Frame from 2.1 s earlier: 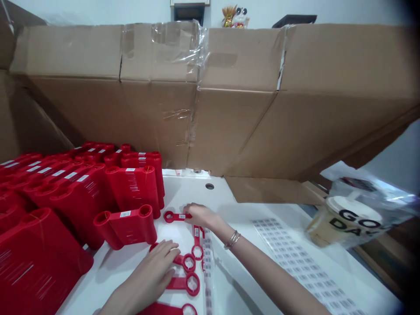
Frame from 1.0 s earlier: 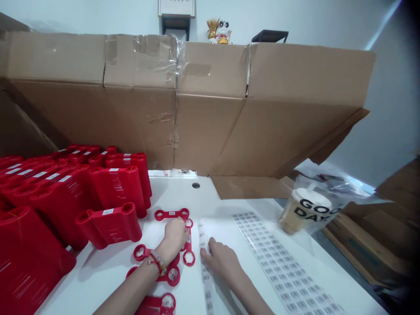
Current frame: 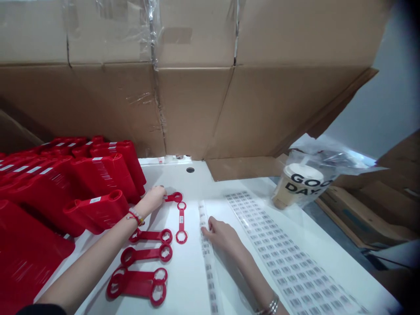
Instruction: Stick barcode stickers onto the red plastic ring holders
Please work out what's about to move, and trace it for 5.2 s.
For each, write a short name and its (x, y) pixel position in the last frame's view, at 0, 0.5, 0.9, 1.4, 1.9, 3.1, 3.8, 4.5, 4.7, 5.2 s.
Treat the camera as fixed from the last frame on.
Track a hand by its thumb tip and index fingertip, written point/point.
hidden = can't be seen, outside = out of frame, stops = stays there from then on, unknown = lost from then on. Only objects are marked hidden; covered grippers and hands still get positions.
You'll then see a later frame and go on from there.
red plastic ring holder: (182, 221) (182, 221) (186, 216) (188, 189) (166, 200) stops
red plastic ring holder: (136, 286) (136, 286) (136, 286) (136, 286) (136, 286) (136, 286) (133, 285) (136, 281) (137, 280) (145, 281)
narrow strip of barcode stickers: (207, 252) (210, 239) stops
left hand: (168, 199)/(164, 198) (172, 200)/(169, 198) (170, 204)/(168, 201) (166, 201)/(166, 198) (155, 200)/(162, 196) unknown
right hand: (205, 227)/(211, 232) (181, 222)/(187, 219) (186, 222)/(191, 217) (186, 193)/(188, 191) (172, 203)/(168, 199) (165, 223)/(163, 218) (153, 271)/(161, 268) (163, 293)/(159, 286) (162, 293)/(156, 277) (190, 254)/(196, 255)

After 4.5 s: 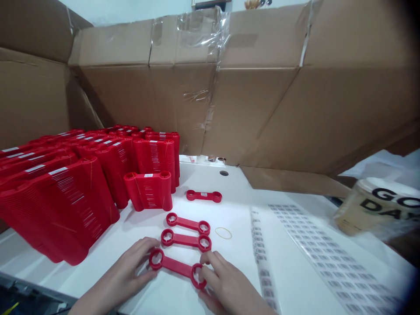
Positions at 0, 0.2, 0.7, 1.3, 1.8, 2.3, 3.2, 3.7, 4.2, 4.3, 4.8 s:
red plastic ring holder: (177, 267) (178, 266) (186, 270) stops
narrow strip of barcode stickers: (261, 254) (261, 254) (261, 254) (261, 254) (251, 241) (254, 193) (235, 196) (243, 198) (294, 191) (306, 190) (383, 180)
left hand: (153, 267)/(161, 250) (155, 265)/(163, 248) (153, 267)/(156, 247) (225, 240)/(219, 245) (254, 235)/(250, 228) (258, 187)/(242, 185) (222, 157)/(215, 164) (213, 150)/(210, 154) (193, 214)/(200, 215) (189, 224)/(194, 224) (194, 214)/(205, 207)
right hand: (203, 291)/(199, 281) (203, 290)/(196, 271) (240, 254)/(244, 258) (262, 238)/(270, 255) (261, 236)/(261, 241) (256, 167)/(240, 177) (226, 189)/(221, 194) (229, 188)/(232, 193) unknown

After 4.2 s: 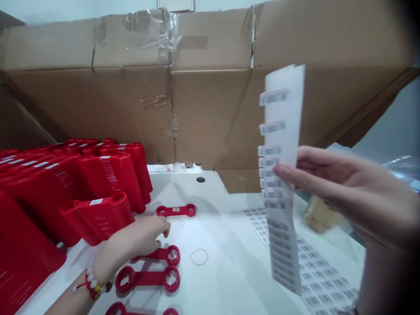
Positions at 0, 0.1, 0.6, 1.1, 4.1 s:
red plastic ring holder: (157, 254) (157, 254) (157, 254) (157, 254) (188, 230)
narrow strip of barcode stickers: (249, 208) (264, 206) (352, 196) (407, 199) (215, 202)
left hand: (155, 238)/(164, 237) (151, 250)/(158, 249) (159, 235)/(174, 223) (184, 225)/(183, 211) (207, 222)/(200, 240)

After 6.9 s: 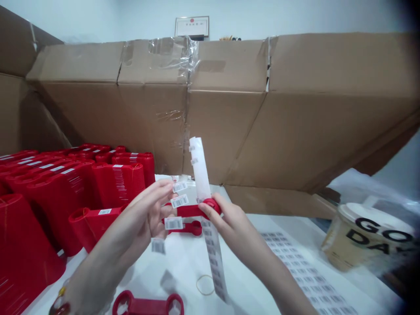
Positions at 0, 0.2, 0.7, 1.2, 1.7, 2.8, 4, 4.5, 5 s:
red plastic ring holder: (189, 210) (213, 202) hidden hidden hidden (210, 168) (210, 180) (226, 176) (248, 172)
narrow strip of barcode stickers: (208, 220) (232, 216) hidden hidden hidden (234, 173) (237, 183) (253, 186) hidden
barcode sticker: (180, 200) (193, 201) (212, 205) (215, 207) (217, 207) (208, 171) (208, 182) (222, 178) (242, 173)
barcode sticker: (173, 223) (162, 253) (179, 258) (179, 255) (183, 251) (163, 190) (163, 186) (157, 184) (165, 200)
left hand: (176, 183)/(174, 190) (182, 193)/(177, 208) (195, 201)/(187, 214) (196, 201)/(187, 215) (198, 202)/(188, 215) (165, 195)/(126, 163) (156, 183)/(135, 171) (161, 191)/(130, 168) (167, 198)/(145, 172)
right hand: (201, 201)/(210, 216) (219, 190)/(221, 207) (220, 193)/(223, 216) (220, 195)/(226, 219) (218, 195)/(229, 221) (236, 186)/(236, 206) (233, 185)/(235, 208) (239, 183)/(238, 205) (246, 179)/(247, 203)

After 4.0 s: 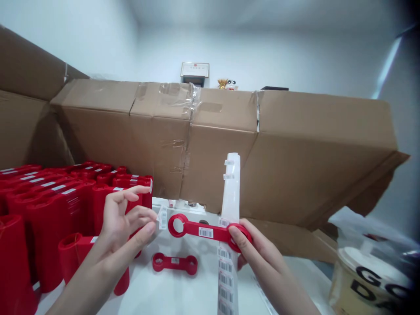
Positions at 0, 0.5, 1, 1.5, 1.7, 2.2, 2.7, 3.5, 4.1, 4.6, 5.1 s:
red plastic ring holder: (208, 232) (216, 228) (226, 227) (225, 227) (224, 228) (194, 296) outside stops
narrow strip of barcode stickers: (228, 238) (234, 240) (241, 243) (242, 237) (241, 239) (210, 283) outside stops
barcode sticker: (206, 233) (211, 228) (219, 226) (220, 225) (219, 226) (192, 295) outside stops
barcode sticker: (163, 219) (157, 215) (163, 232) (169, 236) (169, 238) (173, 230) (177, 243) (188, 243) (190, 246) (187, 249) (185, 252)
left hand: (157, 216)/(138, 201) (160, 222)/(134, 198) (165, 230)/(147, 202) (169, 223)/(152, 204) (169, 226)/(154, 205) (172, 225)/(160, 207) (178, 234)/(164, 211) (190, 244)/(170, 226) (190, 244)/(167, 227) (192, 243)/(169, 225) (196, 246)/(171, 226)
right hand: (228, 221)/(230, 245) (234, 218)/(233, 241) (240, 216)/(242, 241) (244, 218)/(245, 241) (242, 218)/(244, 240) (198, 264)/(203, 277) unknown

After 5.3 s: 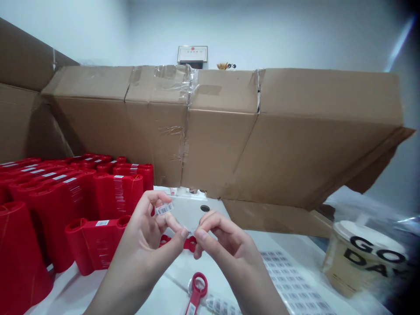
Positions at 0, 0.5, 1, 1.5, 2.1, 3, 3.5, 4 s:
red plastic ring holder: (193, 305) (193, 305) (193, 305) (193, 305) (193, 305) (193, 305) outside (194, 283)
barcode sticker: (192, 309) (192, 309) (192, 309) (192, 309) (192, 309) (192, 309) outside (191, 277)
barcode sticker: (187, 230) (189, 234) (168, 218) (180, 209) (219, 221) hidden hidden hidden
left hand: (192, 220)/(173, 204) (192, 222)/(174, 205) (173, 215)/(158, 196) (180, 216)/(177, 203) (197, 230)/(206, 215) (165, 200)/(163, 186) (162, 203)/(164, 187) (176, 209)/(175, 196)
right hand: (195, 227)/(200, 243) (196, 227)/(200, 240) (228, 209)/(229, 220) (232, 209)/(231, 220) (219, 233)/(223, 234) (208, 302)/(192, 270) outside/(193, 285) (207, 277)/(205, 261)

